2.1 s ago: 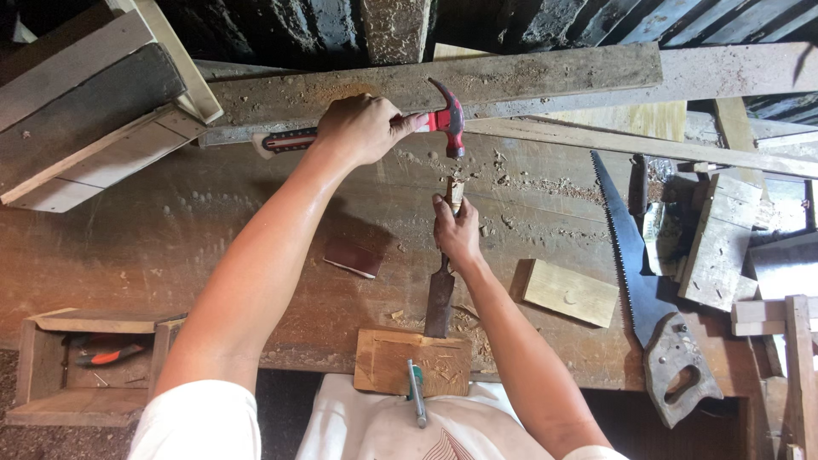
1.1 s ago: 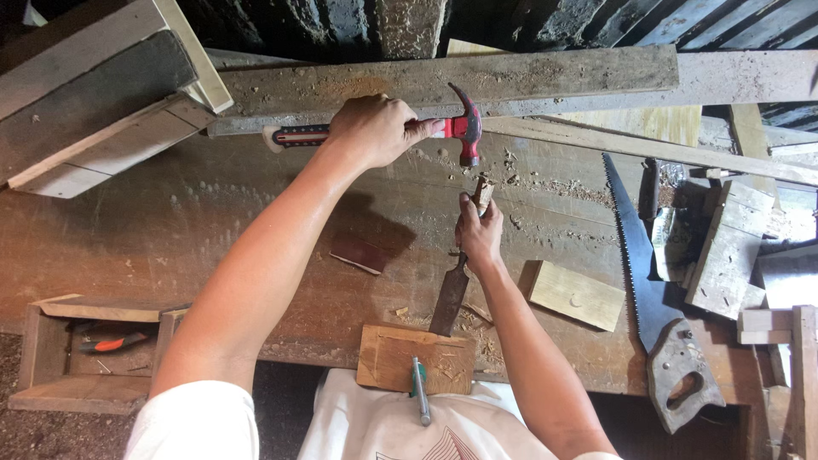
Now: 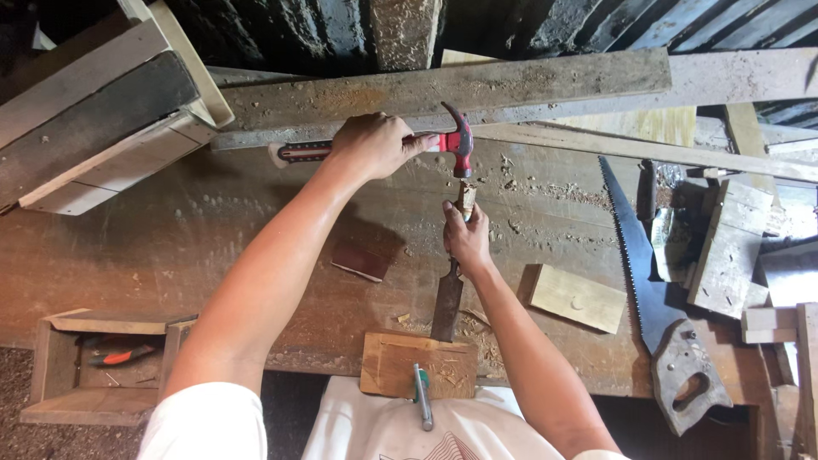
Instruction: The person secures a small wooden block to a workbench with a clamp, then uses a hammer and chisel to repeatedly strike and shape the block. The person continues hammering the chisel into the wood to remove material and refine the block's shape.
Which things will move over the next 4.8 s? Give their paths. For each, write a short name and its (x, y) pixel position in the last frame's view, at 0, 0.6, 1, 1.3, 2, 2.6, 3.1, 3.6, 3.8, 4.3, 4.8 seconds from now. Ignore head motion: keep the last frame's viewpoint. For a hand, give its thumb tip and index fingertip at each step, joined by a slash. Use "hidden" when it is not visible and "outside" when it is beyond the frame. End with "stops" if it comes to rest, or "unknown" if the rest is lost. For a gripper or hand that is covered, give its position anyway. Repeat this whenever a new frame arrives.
red claw hammer: (389, 146) (401, 145) (401, 132) (399, 137) (399, 116) (397, 130) (396, 131) (397, 119) (387, 130) stops
left hand: (433, 146)/(397, 163) (448, 156)/(401, 162) (448, 125)/(426, 137) (439, 142)/(397, 153) (439, 103)/(397, 128) (434, 146)/(405, 143) (435, 141)/(407, 143) (433, 120)/(402, 134) (428, 134)/(392, 144) (435, 143)/(407, 153) (430, 142)/(400, 150)

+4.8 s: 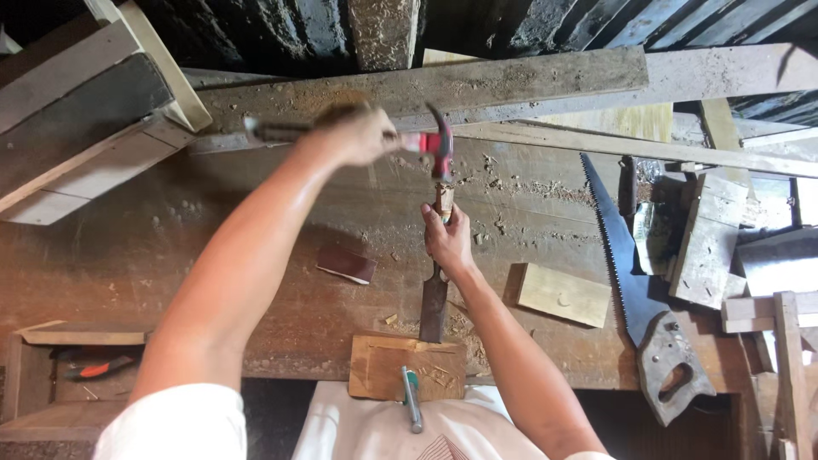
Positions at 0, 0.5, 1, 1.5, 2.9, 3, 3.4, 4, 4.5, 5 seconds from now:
red claw hammer: (367, 138) (369, 129) (339, 178) (323, 204) (528, 176) (532, 180) (527, 157) (520, 156) (513, 177) (531, 142)
left hand: (407, 145)/(377, 154) (398, 107)/(371, 145) (367, 161)/(342, 188) (354, 194)/(324, 223) (466, 219)/(457, 223) (459, 207)/(450, 225) (461, 214)/(451, 229) stops
right hand: (425, 206)/(431, 218) (425, 207)/(432, 219) (427, 203)/(434, 217) (426, 204)/(434, 219) (534, 197)/(550, 202) (542, 194)/(559, 197) (542, 165)/(558, 160) (535, 164)/(547, 157) (534, 182)/(536, 178) (555, 145)/(569, 148)

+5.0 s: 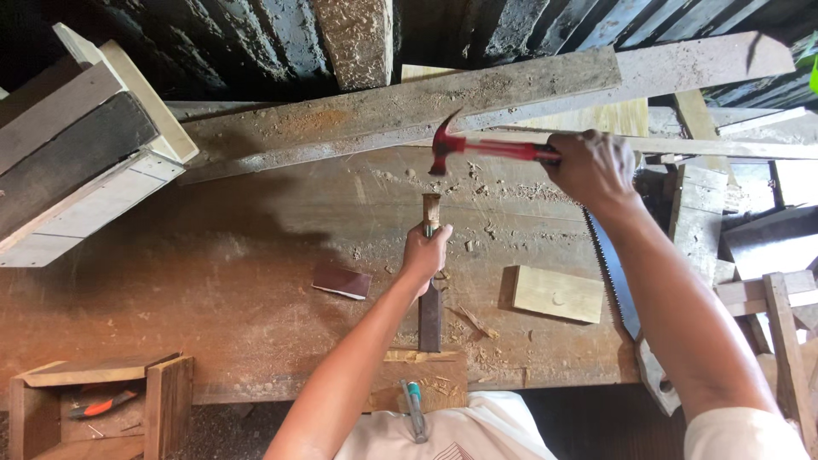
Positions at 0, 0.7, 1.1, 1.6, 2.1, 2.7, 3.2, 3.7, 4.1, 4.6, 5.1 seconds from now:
red claw hammer: (518, 151) (519, 143) (516, 152) (518, 166) (506, 167) (510, 166) (497, 183) (530, 140) (512, 140) (507, 152) (514, 144)
right hand: (541, 153)/(555, 154) (535, 154)/(547, 152) (537, 163)/(545, 160) (538, 176)/(551, 171) (528, 174)/(536, 171) (526, 180)/(544, 174) (520, 194)/(526, 190) (555, 150)/(564, 158) (532, 152)/(537, 155) (525, 156)/(533, 160) (526, 157)/(541, 164)

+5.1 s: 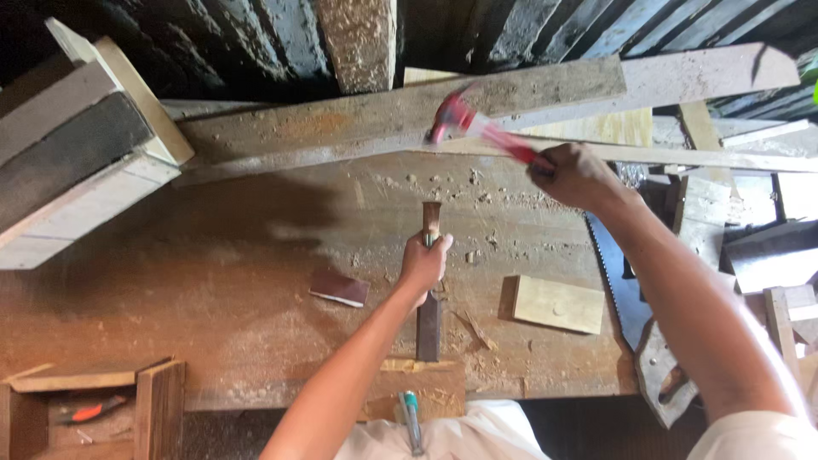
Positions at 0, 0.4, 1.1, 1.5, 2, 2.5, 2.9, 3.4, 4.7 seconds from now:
red claw hammer: (518, 148) (521, 149) (516, 155) (508, 172) (509, 168) (512, 154) (511, 160) (521, 155) (545, 259)
right hand: (530, 162)/(545, 169) (536, 168)/(550, 170) (529, 180)/(533, 170) (529, 192)/(539, 179) (527, 182)/(541, 178) (522, 184)/(541, 181) (525, 186)/(533, 177) (526, 185)/(542, 180) (543, 285)/(562, 284)

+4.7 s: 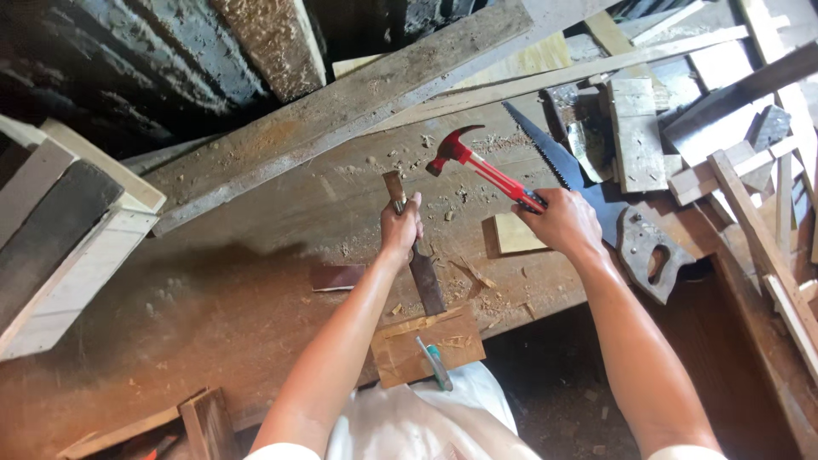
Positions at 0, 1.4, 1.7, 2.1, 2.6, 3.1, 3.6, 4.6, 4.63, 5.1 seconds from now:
red claw hammer: (507, 187) (461, 131) (467, 128) (463, 98) (457, 129) (460, 120) (453, 95) (463, 118) (460, 113) (452, 118)
right hand: (512, 209)/(529, 205) (480, 134)/(497, 132) (486, 139)/(503, 136) (479, 115)/(490, 113) (475, 138)/(487, 126) (480, 122)/(488, 116) (462, 113)/(469, 106) (481, 120)/(492, 116) (480, 117)/(488, 111) (473, 120)/(483, 114)

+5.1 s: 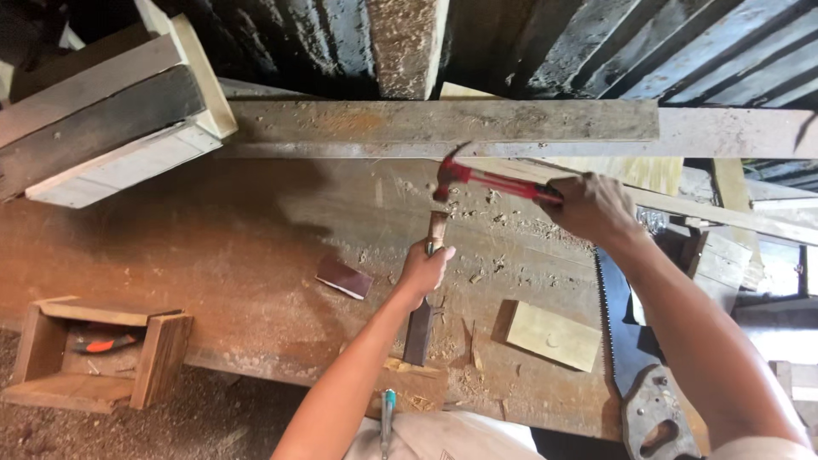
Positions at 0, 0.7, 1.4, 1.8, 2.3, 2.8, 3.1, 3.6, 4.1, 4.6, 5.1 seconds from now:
red claw hammer: (521, 188) (526, 181) (533, 165) (516, 178) (547, 149) (520, 191) (528, 199) (507, 291) (493, 371) stops
wood-handled chisel: (426, 289) (424, 290) (426, 290) (425, 287) (425, 286) (426, 286) (426, 288) (425, 286) (429, 282) (423, 281) (426, 312)
left hand: (451, 253)/(441, 262) (453, 250)/(445, 258) (453, 252)/(445, 260) (453, 251)/(445, 257) (451, 250)/(445, 257) (452, 250)/(442, 256) (452, 249)/(445, 257) (452, 244)/(440, 253) (451, 248)/(449, 243) (446, 240)/(439, 242) (449, 278)/(438, 286)
right hand: (540, 201)/(553, 199) (540, 195)/(549, 188) (544, 186)/(557, 199) (533, 198)/(546, 195) (557, 174)/(575, 178) (542, 205)/(543, 197) (531, 220)/(542, 220) (495, 317)/(503, 328) (473, 393)/(477, 413) (469, 393)/(473, 405) (470, 392)/(473, 407)

